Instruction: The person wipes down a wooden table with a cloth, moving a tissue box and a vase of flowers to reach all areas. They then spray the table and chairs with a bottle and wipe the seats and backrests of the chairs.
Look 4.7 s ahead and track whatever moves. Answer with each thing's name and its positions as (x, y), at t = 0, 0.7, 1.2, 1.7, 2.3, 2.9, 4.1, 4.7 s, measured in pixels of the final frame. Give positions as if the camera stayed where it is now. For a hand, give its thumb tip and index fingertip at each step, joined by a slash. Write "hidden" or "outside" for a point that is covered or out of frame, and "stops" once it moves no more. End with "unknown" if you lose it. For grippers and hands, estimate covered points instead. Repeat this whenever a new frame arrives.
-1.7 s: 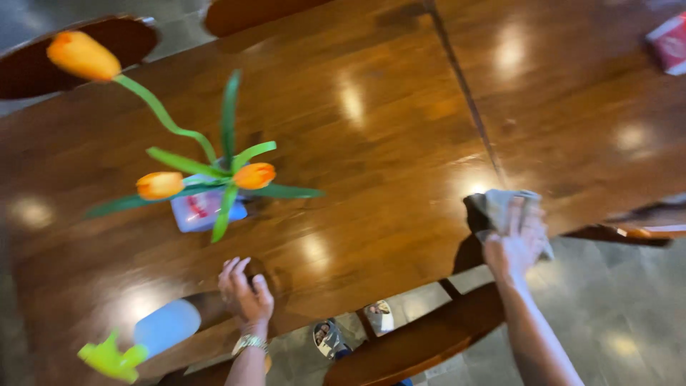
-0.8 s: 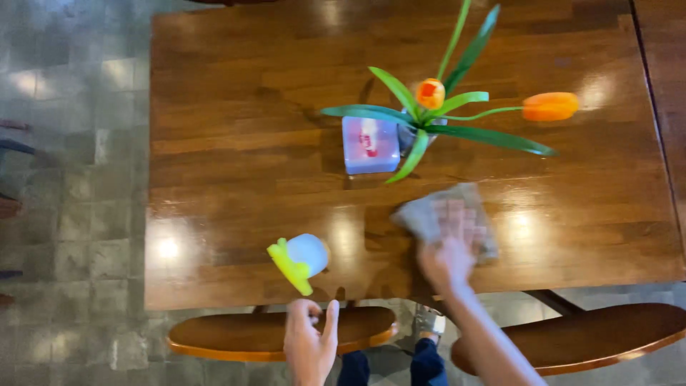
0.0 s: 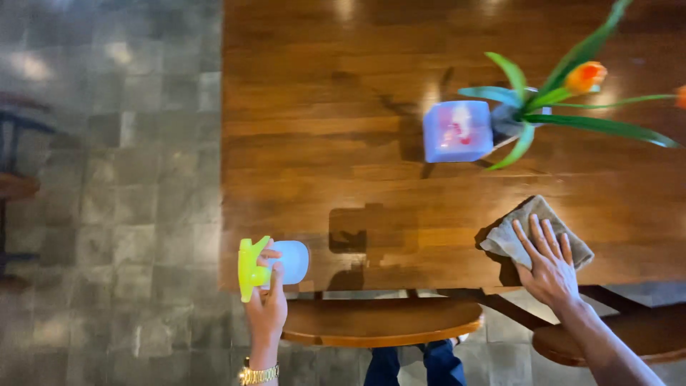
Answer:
grey cleaning cloth: (536, 236) (248, 231) (363, 175) (292, 273) (282, 162) (314, 101) (366, 186) (380, 17)
spray bottle with yellow trigger: (273, 266) (170, 280) (172, 257) (169, 240) (172, 209) (190, 191) (228, 177) (265, 150)
left hand: (278, 265)/(273, 259) (174, 280)/(167, 283) (170, 246)/(172, 241) (149, 229)/(154, 229) (149, 208)/(167, 218) (171, 189)/(187, 198) (225, 177)/(232, 187) (281, 150)/(277, 148)
right hand: (513, 266)/(514, 225) (243, 269)/(209, 241) (343, 182)/(357, 150) (290, 309)/(263, 273) (272, 190)/(265, 157) (305, 136)/(302, 92) (345, 188)/(376, 164) (361, 22)/outside

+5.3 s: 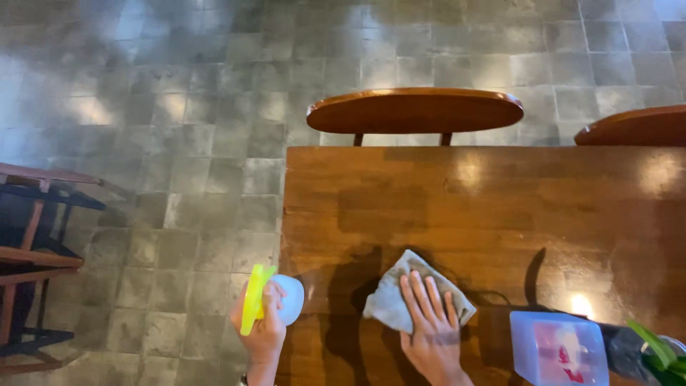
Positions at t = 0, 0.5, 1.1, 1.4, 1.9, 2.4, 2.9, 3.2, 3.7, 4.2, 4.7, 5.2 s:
grey cleaning cloth: (418, 295) (489, 177) (409, 300) (355, 383) outside (650, 385) (563, 258) (518, 241) (647, 162) (560, 241) outside outside
spray bottle with yellow trigger: (273, 299) outside outside outside outside outside outside outside outside outside (472, 379) outside
left hand: (270, 287)/(279, 294) (450, 369)/(443, 369) outside outside outside (419, 343)/(420, 342) (490, 238)/(488, 241) (498, 225)/(496, 230) (487, 225)/(491, 230) (478, 228)/(483, 231) (370, 358)/(350, 345) outside
right hand: (407, 321)/(405, 273) (465, 194)/(479, 153) (395, 341)/(372, 301) outside/(331, 376) outside outside/(653, 367) (573, 288)/(544, 256) (532, 264)/(496, 241) (628, 175)/(636, 148) (562, 268)/(547, 232) (652, 362)/outside outside

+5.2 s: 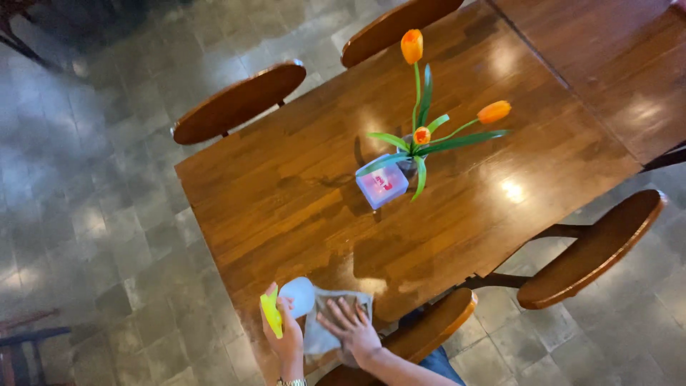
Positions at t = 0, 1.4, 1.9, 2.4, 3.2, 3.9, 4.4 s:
grey cleaning cloth: (338, 320) (553, 188) (555, 173) (567, 173) (558, 172) (544, 225) (489, 188)
spray bottle with yellow trigger: (289, 302) (475, 209) (528, 190) (412, 136) stops
wooden chair with oval backrest: (592, 252) (592, 252) (592, 252) (592, 252) (509, 236) (455, 236) (473, 220)
left hand: (280, 298)/(276, 285) (450, 212)/(441, 202) (497, 204)/(488, 186) (477, 202)/(448, 193) (499, 247)/(476, 248) (494, 268)/(484, 284) (514, 272)/(502, 287)
right hand: (344, 332)/(315, 313) (544, 206)/(552, 175) (543, 196)/(554, 163) (567, 196)/(557, 165) (561, 194)/(552, 161) (554, 223)/(548, 209) (492, 204)/(475, 188)

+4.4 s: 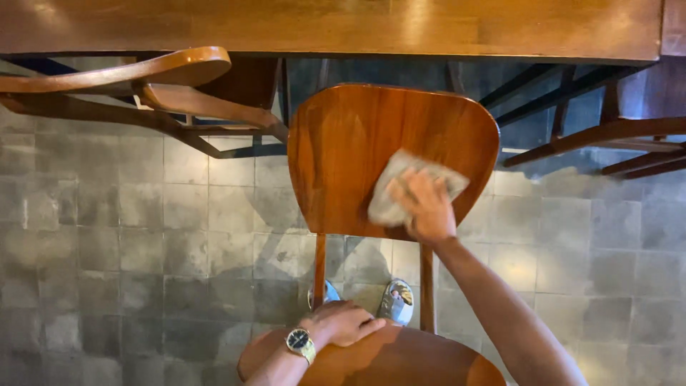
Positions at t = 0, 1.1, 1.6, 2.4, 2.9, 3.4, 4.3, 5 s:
grey cleaning cloth: (415, 189) (416, 245) (392, 328) (328, 172) (354, 125) (331, 156) (229, 183) (301, 216)
wooden chair with oval backrest: (381, 225) (394, 231) (321, 280) (267, 243) (284, 205) (311, 181) stops
wooden chair with oval backrest: (129, 84) (129, 84) (129, 84) (129, 84) (129, 84) (129, 84) (175, 297) (173, 301)
left hand: (383, 323)/(367, 333) (402, 329)/(388, 334) outside/(300, 328) (260, 258)/(234, 213) (291, 219)/(266, 170) (29, 176)/(33, 179) (180, 359)/(192, 340) (174, 346)/(192, 334)
right hand: (414, 212)/(393, 184) (431, 264)/(408, 256) (407, 331)/(381, 304) (354, 195)/(333, 149) (380, 149)/(362, 100) (359, 186)/(341, 137) (235, 205)/(200, 189) (293, 234)/(305, 217)

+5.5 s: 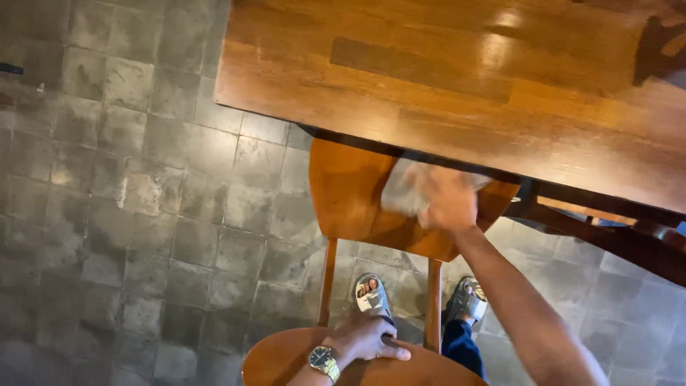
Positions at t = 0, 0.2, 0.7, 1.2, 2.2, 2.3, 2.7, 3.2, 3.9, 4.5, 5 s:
grey cleaning cloth: (423, 188) (428, 159) (415, 244) (505, 288) (487, 271) (495, 279) (506, 272) (538, 281) (636, 258) (441, 37) outside
wooden chair with oval backrest: (384, 268) (391, 265) (394, 283) (401, 332) outside outside outside outside outside outside hidden
left hand: (407, 363)/(386, 342) (415, 358)/(395, 340) (414, 362)/(390, 345) (416, 317)/(403, 274) (432, 275)/(419, 229) (433, 274)/(418, 234) (428, 249)/(410, 235) (418, 218)/(407, 219) (499, 208)/(499, 201) (134, 93)/(185, 98) outside
right hand: (426, 204)/(418, 174) (398, 148)/(416, 123) (425, 274)/(398, 255) (520, 305)/(510, 293) (471, 291)/(487, 270) (475, 298)/(497, 274) (486, 295)/(504, 273) (563, 274)/(550, 275) outside/(677, 271) (509, 33)/(471, 12) outside

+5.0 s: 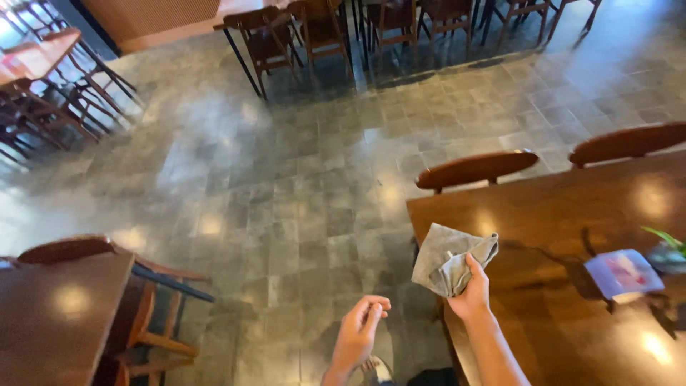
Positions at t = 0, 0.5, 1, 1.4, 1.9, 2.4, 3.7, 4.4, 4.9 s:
grey cleaning cloth: (452, 258) (420, 207) (399, 178) (416, 168) (456, 174) (386, 186) (394, 188) (393, 191) (399, 181)
wooden chair with oval backrest: (476, 169) (476, 169) (476, 169) (446, 169) (422, 171) (414, 168) (401, 133) (411, 143) (413, 132)
left hand: (379, 302)/(387, 301) (370, 196)/(377, 200) (356, 149)/(359, 157) (394, 153)/(397, 152) (410, 148)/(413, 156) (412, 144)/(413, 146) (376, 130)/(390, 135) (391, 134)/(396, 141) (395, 121)/(399, 125)
right hand: (469, 255)/(454, 248) (433, 204)/(421, 200) (403, 175)/(393, 174) (419, 162)/(419, 168) (459, 173)/(455, 171) (382, 180)/(380, 185) (382, 181)/(402, 183) (384, 186)/(404, 188) (390, 176)/(411, 179)

